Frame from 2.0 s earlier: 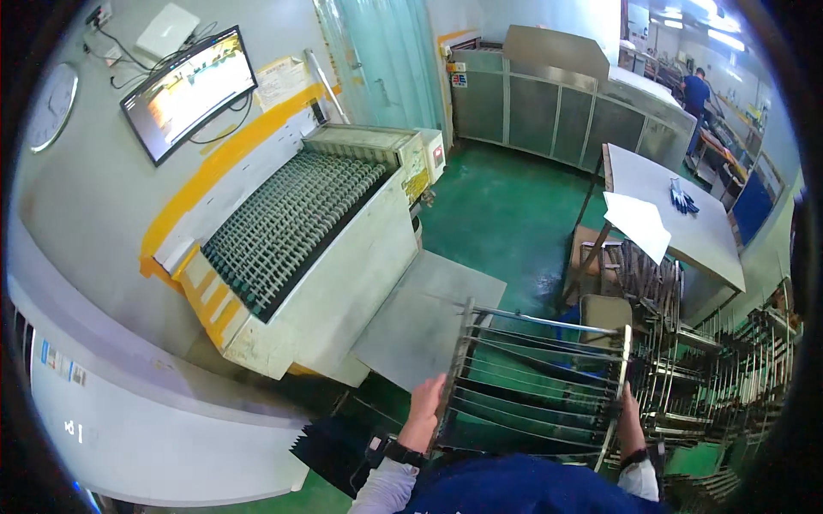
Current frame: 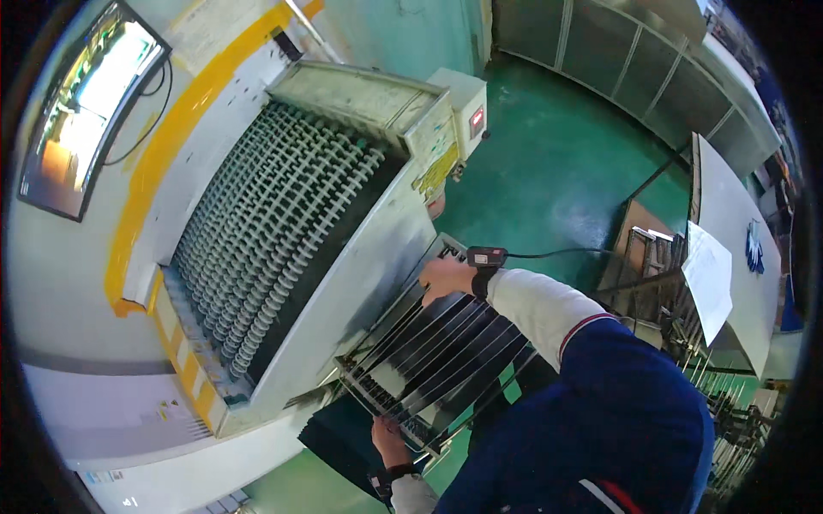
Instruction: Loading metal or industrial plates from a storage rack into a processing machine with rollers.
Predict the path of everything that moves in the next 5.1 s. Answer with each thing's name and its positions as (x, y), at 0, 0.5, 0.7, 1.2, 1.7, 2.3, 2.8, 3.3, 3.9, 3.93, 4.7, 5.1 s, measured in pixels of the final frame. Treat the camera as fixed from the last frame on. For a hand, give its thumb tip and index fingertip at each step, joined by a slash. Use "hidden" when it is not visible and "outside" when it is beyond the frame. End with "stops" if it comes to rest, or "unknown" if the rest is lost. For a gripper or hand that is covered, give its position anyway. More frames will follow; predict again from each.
copper-colored plate: hidden hidden hidden hidden hidden hidden hidden (465, 388) (452, 395) (453, 394) (350, 367) (292, 325)
copper-colored plate: hidden hidden hidden hidden hidden hidden hidden hidden hidden hidden (276, 306) (292, 317)
left hand: (376, 417)/(386, 420) (375, 434)/(384, 435) (381, 435)/(386, 437) (387, 430)/(391, 429) (393, 423)/(400, 420) (400, 420)/(407, 417) (414, 433)/(419, 427) (438, 437)/(444, 434) (445, 428)/(450, 424) (445, 427)/(450, 423) (414, 402)/(422, 389) (305, 384)/(306, 372)
right hand: (428, 295)/(430, 282) (421, 301)/(429, 290) (414, 303)/(420, 296) (408, 317)/(407, 310) (408, 307)/(411, 304) (418, 305)/(423, 291) (426, 295)/(429, 281) (478, 381)/(461, 373) (498, 368)/(495, 363) (497, 366)/(495, 361) (428, 307)/(434, 301) (331, 241)/(330, 245)

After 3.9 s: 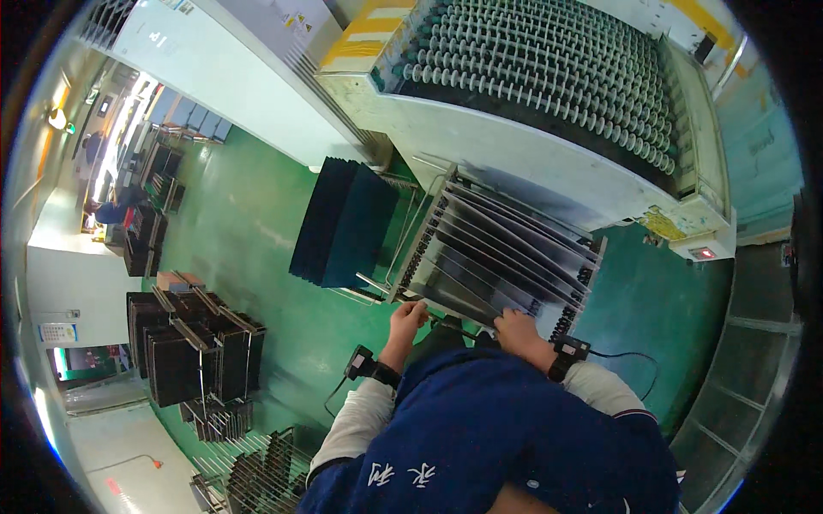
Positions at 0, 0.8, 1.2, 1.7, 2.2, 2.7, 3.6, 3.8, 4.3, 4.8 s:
copper-colored plate: (460, 298) (496, 193) (526, 122) (495, 45) (494, 22) (492, 13) outside stops
copper-colored plate: hidden (553, 102) (538, 120) (618, 93) (616, 71) (609, 59) (607, 32) stops
copper-colored plate: hidden hidden hidden hidden hidden hidden (478, 266) (478, 266) (481, 265) (495, 258)
left hand: (421, 302)/(424, 305) (455, 266)/(464, 268) (444, 149)/(455, 146) (480, 81)/(465, 70) (495, 91)/(491, 68) (495, 82)/(486, 60) (414, 302)/(410, 294) (425, 303)/(421, 293) (436, 303)/(432, 295) (451, 293)/(446, 282)
right hand: (499, 332)/(503, 328) (586, 256)/(590, 259) (605, 141)/(594, 140) (641, 145)/(650, 135) (617, 132)/(632, 114) (614, 116)/(625, 98) (503, 296)/(501, 274) (516, 316)/(516, 295) (531, 304)/(538, 298) (575, 290)/(585, 284)

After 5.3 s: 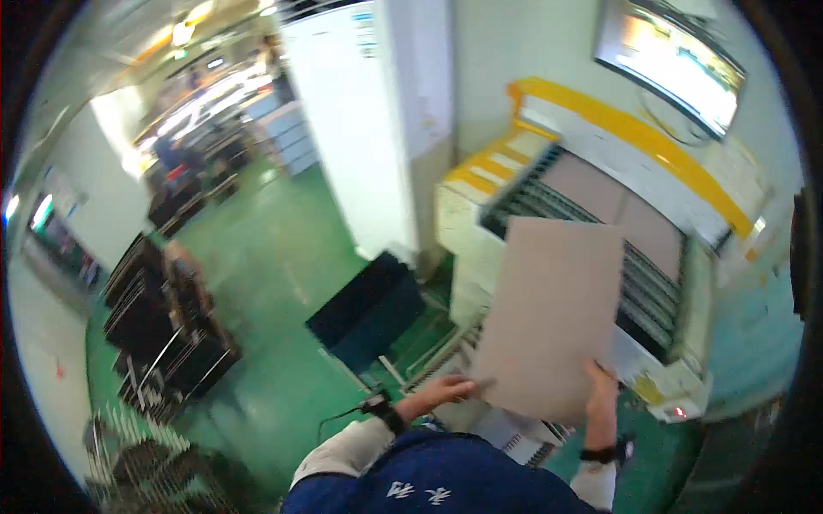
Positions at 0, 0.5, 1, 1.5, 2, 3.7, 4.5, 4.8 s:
copper-colored plate: (550, 319) (541, 288) (545, 276) (552, 258) (548, 240) (567, 212) stops
copper-colored plate: (561, 321) (574, 286) (609, 277) (626, 261) (637, 265) stops
left hand: (469, 385)/(472, 384) (463, 335)/(475, 330) (487, 317)/(492, 314) (497, 303)/(502, 298) (492, 283)/(496, 277) (420, 357)/(426, 357) (425, 396)/(428, 396) (428, 393)/(430, 394)
right hand: (588, 362)/(586, 356) (593, 333)/(586, 329) (615, 402)/(608, 395) (616, 371)/(610, 367) (634, 391)/(630, 386) (591, 376)/(585, 379) (531, 417)/(534, 410) (534, 414)/(539, 412)

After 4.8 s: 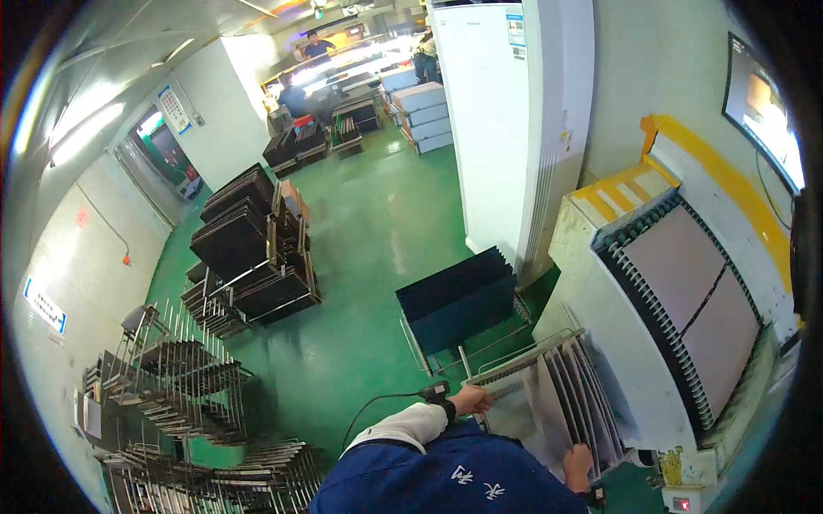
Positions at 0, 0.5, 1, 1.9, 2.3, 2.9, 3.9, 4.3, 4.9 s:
copper-colored plate: (550, 409) (550, 408) (586, 404) (583, 344) (602, 311) (664, 322) (685, 310) (686, 307) (695, 303)
copper-colored plate: hidden (560, 401) (608, 381) (581, 343) (660, 343) (709, 399) (725, 387) (726, 384) (733, 377)
left hand: (488, 394)/(489, 396) (495, 389)/(499, 391) (520, 387)/(524, 391) (516, 364)/(533, 365) (521, 357)/(538, 351) (542, 339)/(551, 332) (576, 309)/(584, 306) (583, 306)/(589, 302) (590, 307)/(597, 306)
right hand: (569, 453)/(573, 454) (573, 453)/(580, 455) (618, 458)/(625, 465) (627, 401)/(618, 393) (643, 436)/(637, 427) (625, 490)/(623, 480) (665, 475)/(668, 467) (671, 469)/(673, 461) (680, 458)/(682, 450)

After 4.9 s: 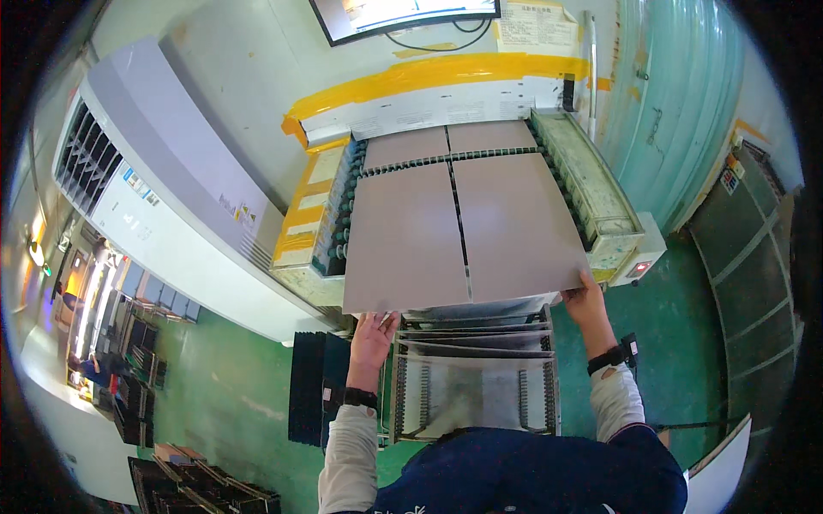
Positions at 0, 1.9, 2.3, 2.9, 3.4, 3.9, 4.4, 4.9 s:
copper-colored plate: (405, 238) (261, 332) stops
copper-colored plate: (517, 227) (360, 341) stops
left hand: (369, 314)/(375, 302) (387, 414)/(392, 410) (393, 413)/(398, 410) stops
right hand: (583, 269)/(576, 264) (504, 350)/(509, 345) (506, 346)/(509, 340) (503, 357)/(505, 345) stops

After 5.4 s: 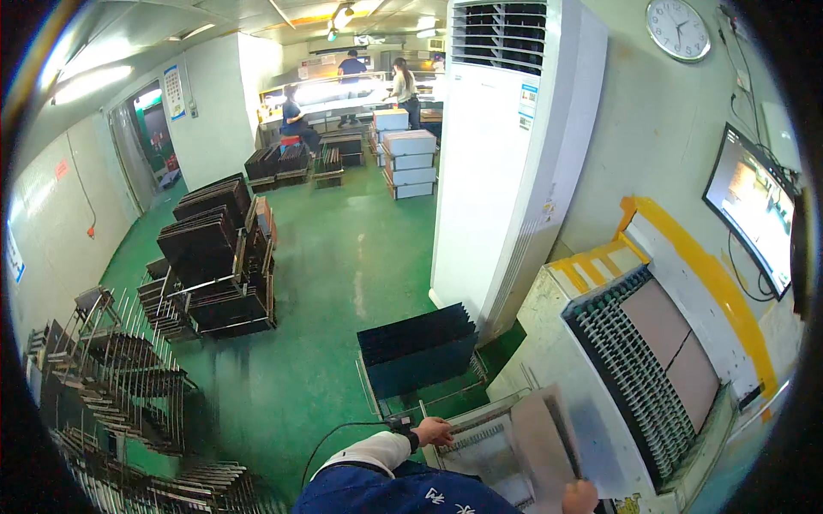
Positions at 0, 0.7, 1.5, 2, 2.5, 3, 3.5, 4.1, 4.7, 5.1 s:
copper-colored plate: (540, 450) (581, 409) (588, 381) (607, 365) (617, 358) (622, 354) (627, 351) (637, 342) stops
copper-colored plate: (563, 437) (589, 413) (622, 439) (650, 443) (661, 436) (666, 430) (670, 421) (681, 408) stops
left hand: (451, 426)/(452, 427) (489, 422)/(501, 430) (517, 394)/(525, 392) (539, 364)/(544, 363) (553, 352)/(558, 347) (563, 347)/(566, 346) (561, 343)/(563, 346) (528, 389)/(531, 391) (430, 425)/(434, 426) (434, 429)/(436, 429)
right hand: (568, 488)/(576, 487) (600, 458)/(602, 446) (617, 493)/(611, 483) (626, 512)/(624, 506) (633, 507)/(629, 502) (639, 497)/(636, 492) (646, 487)/(639, 484) (596, 474)/(589, 474) (547, 473)/(559, 466) (548, 474)/(554, 471)

